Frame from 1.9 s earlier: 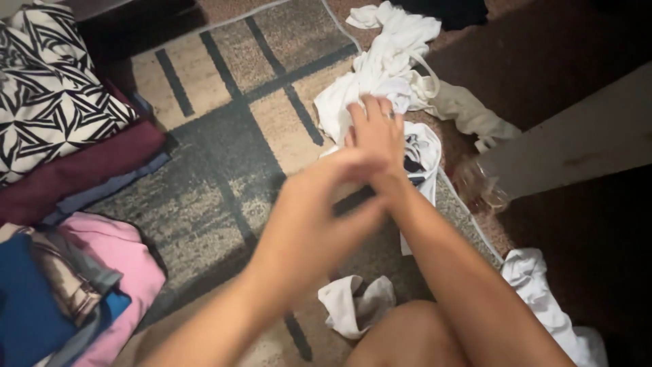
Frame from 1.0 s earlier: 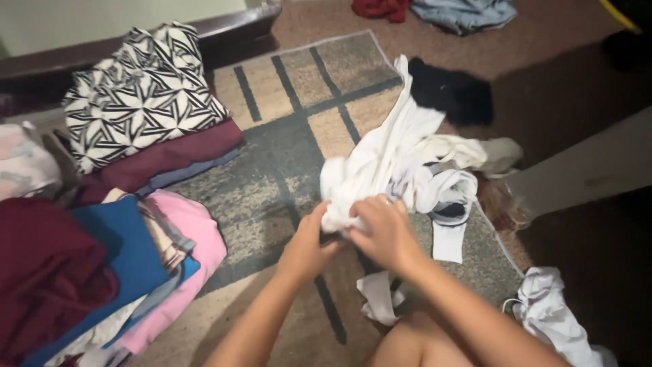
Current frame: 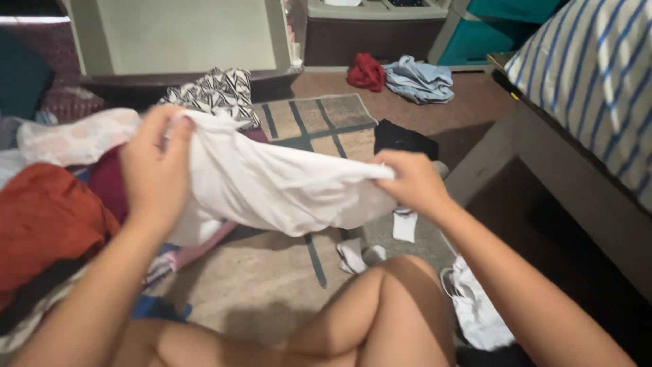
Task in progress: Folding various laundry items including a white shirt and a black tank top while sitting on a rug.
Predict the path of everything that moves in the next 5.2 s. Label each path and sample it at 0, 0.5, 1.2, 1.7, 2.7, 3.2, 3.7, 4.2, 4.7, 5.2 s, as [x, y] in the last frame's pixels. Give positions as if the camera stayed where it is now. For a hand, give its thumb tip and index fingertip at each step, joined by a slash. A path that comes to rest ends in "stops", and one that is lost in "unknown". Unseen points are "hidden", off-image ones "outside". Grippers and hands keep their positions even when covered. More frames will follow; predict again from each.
white shirt: [275, 189] [251, 149] [305, 249] [279, 240] [272, 212] [229, 180] [249, 206] [280, 236] [277, 148] [287, 219]
left hand: [185, 119]/[185, 117] [31, 96]/[47, 130] [318, 222]/[300, 176] [268, 179]/[272, 186] [228, 131]/[245, 127] [38, 68]/[64, 101] [69, 76]/[90, 99] [123, 122]/[131, 135] unknown
right hand: [374, 182]/[371, 169] [444, 125]/[445, 121] [306, 203]/[305, 188] [306, 206]/[295, 170] [304, 220]/[313, 210] [388, 169]/[394, 160] [441, 144]/[429, 133] [417, 170]/[416, 158] [484, 65]/[473, 57] [412, 339]/[384, 323]

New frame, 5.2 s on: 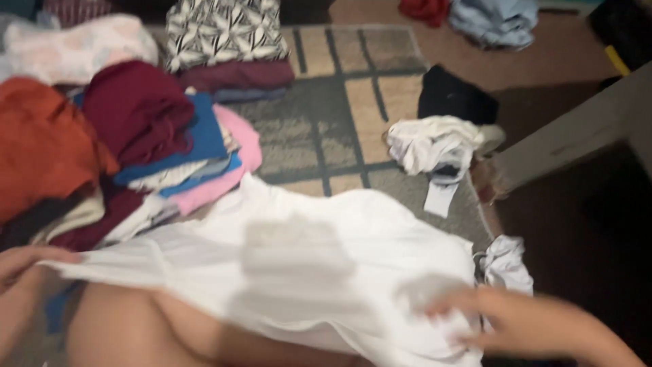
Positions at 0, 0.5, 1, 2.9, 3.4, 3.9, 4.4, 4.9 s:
white shirt: [318, 174] [320, 278] [338, 263] hidden [332, 141] [341, 149] [343, 137] [341, 151]
white sock: [392, 226] [392, 226] [392, 226] [392, 226] [432, 234] hidden hidden hidden
right hand: [451, 343]/[418, 317] [379, 221]/[371, 214] [427, 232]/[413, 213] [441, 228]/[418, 210] [445, 242]/[440, 237] [450, 212]/[457, 152] [450, 137]/[451, 129] [636, 57]/[625, 43]

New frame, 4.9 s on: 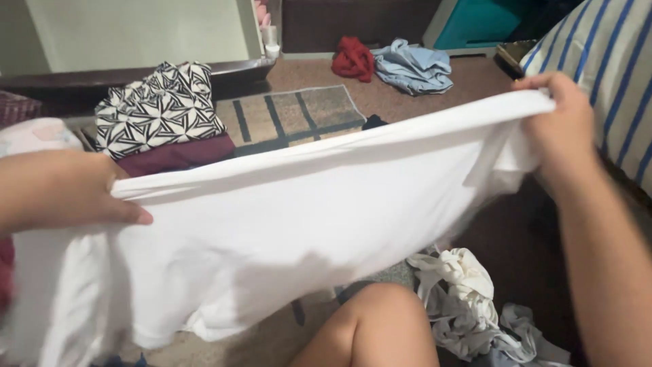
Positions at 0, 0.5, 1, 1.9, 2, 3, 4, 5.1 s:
white shirt: [275, 224] [301, 196] [310, 113] [315, 243] [315, 240] [314, 209] [314, 209] [309, 201]
left hand: [149, 221]/[114, 211] [204, 134]/[204, 143] [170, 126]/[175, 119] [184, 363]/[192, 354] [181, 364]/[188, 357] [186, 209]/[192, 200] [206, 242]/[206, 234] [228, 141]/[225, 130]
right hand: [520, 104]/[508, 92] [418, 103]/[409, 99] [460, 136]/[451, 122] [444, 309]/[436, 294] [441, 316]/[432, 300] [457, 258]/[458, 254] [441, 268]/[436, 250] [410, 175]/[408, 173]

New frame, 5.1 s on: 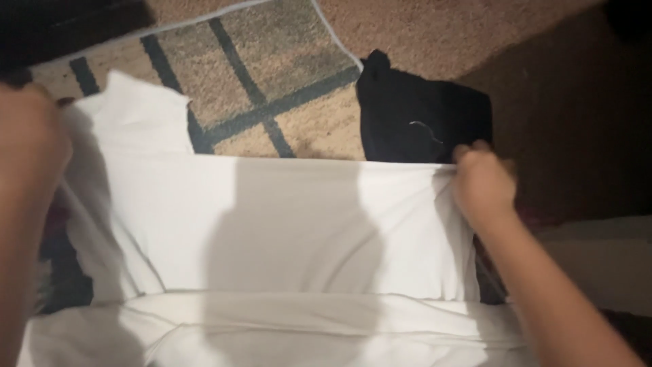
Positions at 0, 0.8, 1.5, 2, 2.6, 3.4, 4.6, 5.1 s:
white shirt: [275, 250] [284, 269] [278, 327] [269, 305] [254, 326] [253, 299] [190, 331] [176, 333]
left hand: [77, 135]/[61, 107] [89, 119]/[112, 112] [57, 340]/[109, 302] [106, 357]/[137, 312] outside/[132, 298] outside/[369, 312] outside/[270, 318] [238, 365]/[211, 331]
right hand: [464, 169]/[459, 162] [475, 199]/[470, 186] [469, 311]/[449, 286] [462, 316]/[455, 295] outside outside/[481, 361] outside/[367, 346] [286, 309]/[299, 278]

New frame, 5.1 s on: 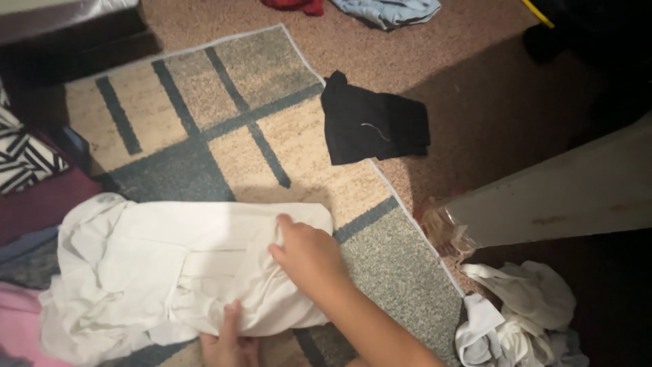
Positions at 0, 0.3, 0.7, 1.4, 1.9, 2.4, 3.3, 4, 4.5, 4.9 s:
white shirt: [188, 273] [186, 284] [181, 272] [192, 266] [204, 266] [261, 243] [265, 236] [195, 271] [199, 258] [184, 284]
left hand: [237, 306]/[214, 288] [239, 336]/[221, 317] [275, 295]/[243, 261] [327, 320]/[306, 257] [311, 257]/[279, 217] [349, 239]/[309, 195] [276, 245]/[263, 214] [104, 304]/[156, 257] [170, 317]/[184, 332] [166, 327]/[196, 318]
right hand: [273, 244]/[282, 223] [248, 222]/[250, 216] [308, 231]/[314, 227] [314, 259]/[312, 252] [341, 220]/[323, 205] [343, 232]/[334, 217] [354, 214]/[341, 202] [176, 288]/[174, 246] [256, 244]/[278, 233] [223, 299]/[229, 287]

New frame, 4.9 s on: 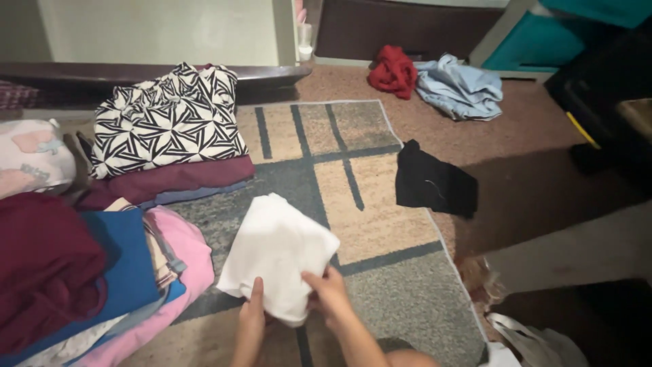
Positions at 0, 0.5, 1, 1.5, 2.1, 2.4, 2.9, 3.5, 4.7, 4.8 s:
white shirt: [277, 257] [275, 328] [270, 333] [266, 322] [284, 335] [272, 344] outside outside hidden hidden
left hand: [257, 283]/[271, 290] [247, 330]/[218, 327] [271, 347]/[253, 316] [237, 331]/[195, 326] [266, 335]/[249, 324] [243, 334]/[224, 329] outside outside [358, 264]/[380, 245] [364, 256]/[387, 240]
right hand: [304, 273]/[306, 269] outside [271, 342]/[259, 312] [310, 296]/[332, 271] [302, 313]/[302, 311] [295, 325]/[293, 314] [49, 261]/[59, 233] outside [372, 248]/[368, 240] [389, 241]/[384, 232]

